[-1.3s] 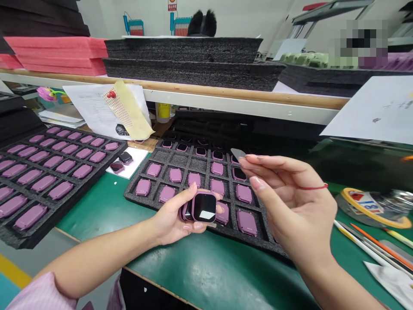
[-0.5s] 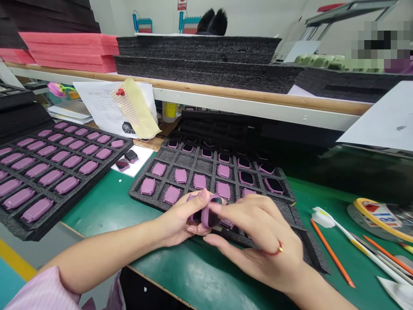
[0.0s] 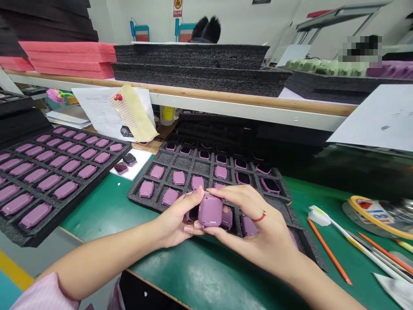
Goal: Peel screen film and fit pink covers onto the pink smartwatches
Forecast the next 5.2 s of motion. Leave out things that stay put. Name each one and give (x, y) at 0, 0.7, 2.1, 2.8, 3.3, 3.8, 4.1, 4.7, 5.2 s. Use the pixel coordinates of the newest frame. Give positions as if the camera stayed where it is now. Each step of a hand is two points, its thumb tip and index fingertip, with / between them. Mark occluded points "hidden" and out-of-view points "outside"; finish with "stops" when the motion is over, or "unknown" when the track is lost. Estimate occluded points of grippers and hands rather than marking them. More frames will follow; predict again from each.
pink smartwatch: (210, 211) (218, 158) (200, 166) stops
pink smartwatch: (194, 211) (206, 209) (210, 211) (214, 217) (216, 187) (181, 161) stops
pink smartwatch: (188, 215) (190, 214) (193, 216) (195, 211) (190, 219) (203, 219) (205, 214) (207, 207) (208, 208)
clear screen film: hidden hidden hidden hidden hidden hidden hidden (219, 201) (234, 180)
left hand: (211, 190)/(217, 207) (209, 186)/(219, 204) (206, 184)/(228, 207) (210, 189)/(216, 210) (211, 185)/(212, 207) (217, 191)/(222, 219) (208, 183)/(222, 208) (205, 180)/(218, 203) (205, 182)/(225, 202)
right hand: (209, 221)/(210, 195) (213, 157)/(210, 153) (243, 204)/(242, 203) (202, 226)/(208, 197) (209, 190)/(210, 175) (180, 162)/(180, 154) (204, 179)/(205, 182) (228, 195)/(230, 203) (248, 190)/(249, 190)

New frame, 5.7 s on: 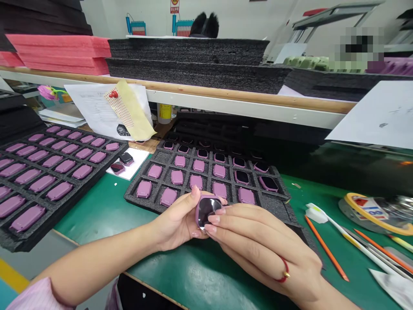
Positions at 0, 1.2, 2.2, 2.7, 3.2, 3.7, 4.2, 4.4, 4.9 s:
pink smartwatch: (208, 213) (169, 156) (164, 155) stops
stack of pink smartwatches: hidden hidden (248, 168) (268, 169) (249, 154) (223, 155) (217, 210) stops
left hand: (208, 186)/(221, 205) (220, 200)/(212, 218) (210, 214)/(210, 219) (211, 217)/(212, 221) (212, 217)/(211, 222) (215, 205)/(213, 206) (205, 184)/(220, 196) (205, 184)/(219, 195) (233, 233)/(229, 204)
right hand: (222, 237)/(206, 232) (165, 160)/(169, 153) (254, 178)/(241, 164) (262, 175)/(257, 167) (243, 157)/(243, 152) (217, 163)/(218, 150) (202, 218)/(209, 180) (203, 219)/(213, 176) (203, 222)/(215, 173)

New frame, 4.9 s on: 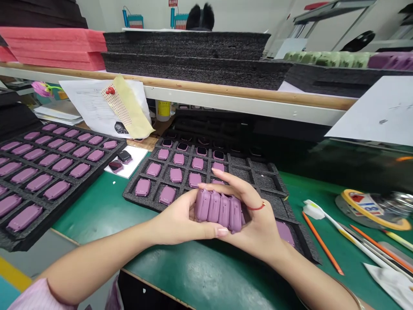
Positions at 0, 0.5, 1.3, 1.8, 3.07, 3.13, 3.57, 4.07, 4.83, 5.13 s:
stack of pink smartwatches: (218, 210) (217, 213) (218, 216) (208, 213) (211, 218) (213, 220) (212, 219) (212, 221) (213, 217) (213, 217)
orange pointed stick: (323, 244) (323, 244) (323, 244) (323, 244) (323, 244) (323, 244) outside outside outside outside
left hand: (231, 231)/(228, 202) (236, 248)/(234, 212) (234, 245)/(231, 207) (235, 241)/(230, 213) (212, 224)/(226, 193) (212, 225)/(226, 192) (221, 227)/(227, 210) (222, 228)/(225, 210) (225, 228)/(226, 206) (225, 228)/(225, 206)
right hand: (201, 220)/(214, 171) (199, 224)/(216, 172) (202, 230)/(217, 174) (195, 234)/(207, 182) (308, 192)/(314, 204) (311, 208)/(333, 226) outside outside outside outside

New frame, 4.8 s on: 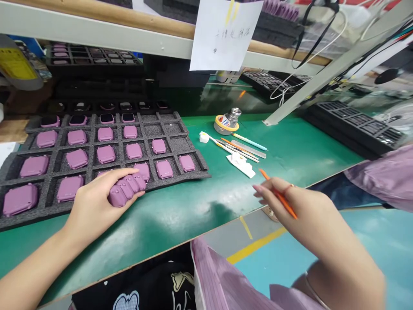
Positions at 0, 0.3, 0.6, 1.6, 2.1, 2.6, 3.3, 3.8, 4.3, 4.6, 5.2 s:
orange pointed stick: (278, 194) (269, 223) (278, 200) (203, 135) (202, 130) (199, 115) (169, 201) (157, 218) (162, 214) (161, 215) (163, 211)
strip of yellow tape: (246, 227) (247, 227) (245, 204) (188, 142) (188, 144) stops
right hand: (256, 187)/(263, 200) (247, 219)/(267, 230) (246, 197)/(268, 206) (187, 136)/(192, 140) (184, 133)/(196, 134) (189, 114)/(186, 117) (150, 200)/(141, 203) (147, 204)/(133, 213) (148, 205)/(138, 212) stops

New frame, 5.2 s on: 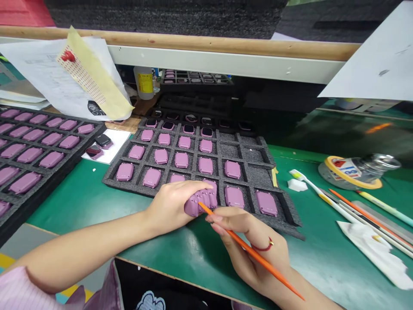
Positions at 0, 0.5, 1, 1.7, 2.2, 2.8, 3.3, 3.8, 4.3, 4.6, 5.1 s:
orange pointed stick: (250, 251) (259, 244) (246, 253) (236, 258) (233, 254) (258, 247) (235, 255) (233, 255) (234, 256) (234, 257) (234, 260)
left hand: (205, 204)/(214, 189) (211, 208)/(215, 190) (205, 205)/(214, 190) (204, 204)/(214, 190) (204, 203)/(214, 190) (209, 206)/(215, 189) stops
right hand: (219, 225)/(215, 231) (226, 219)/(224, 217) (223, 225)/(216, 231) (220, 231)/(208, 230) (220, 232)/(210, 237) (227, 221)/(226, 225) (208, 227)/(209, 234) (210, 232)/(207, 237) (211, 228)/(212, 236) (212, 228)/(210, 237) (212, 228)/(213, 244)

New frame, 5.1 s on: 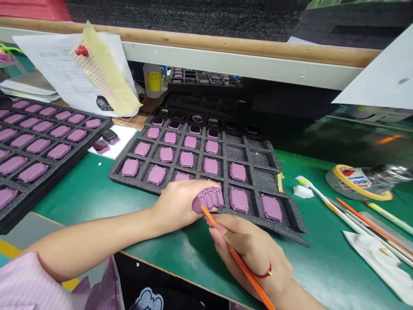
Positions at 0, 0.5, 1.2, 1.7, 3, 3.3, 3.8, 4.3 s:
orange pointed stick: (238, 259) (234, 258) (246, 255) (254, 254) (268, 249) (254, 250) (247, 252) (239, 255)
right hand: (217, 227)/(217, 242) (215, 227)/(213, 239) (219, 225)/(219, 238) (219, 222)/(227, 237) (226, 219)/(230, 219) (220, 220)/(221, 225) (222, 224)/(220, 231) (218, 227)/(214, 236)

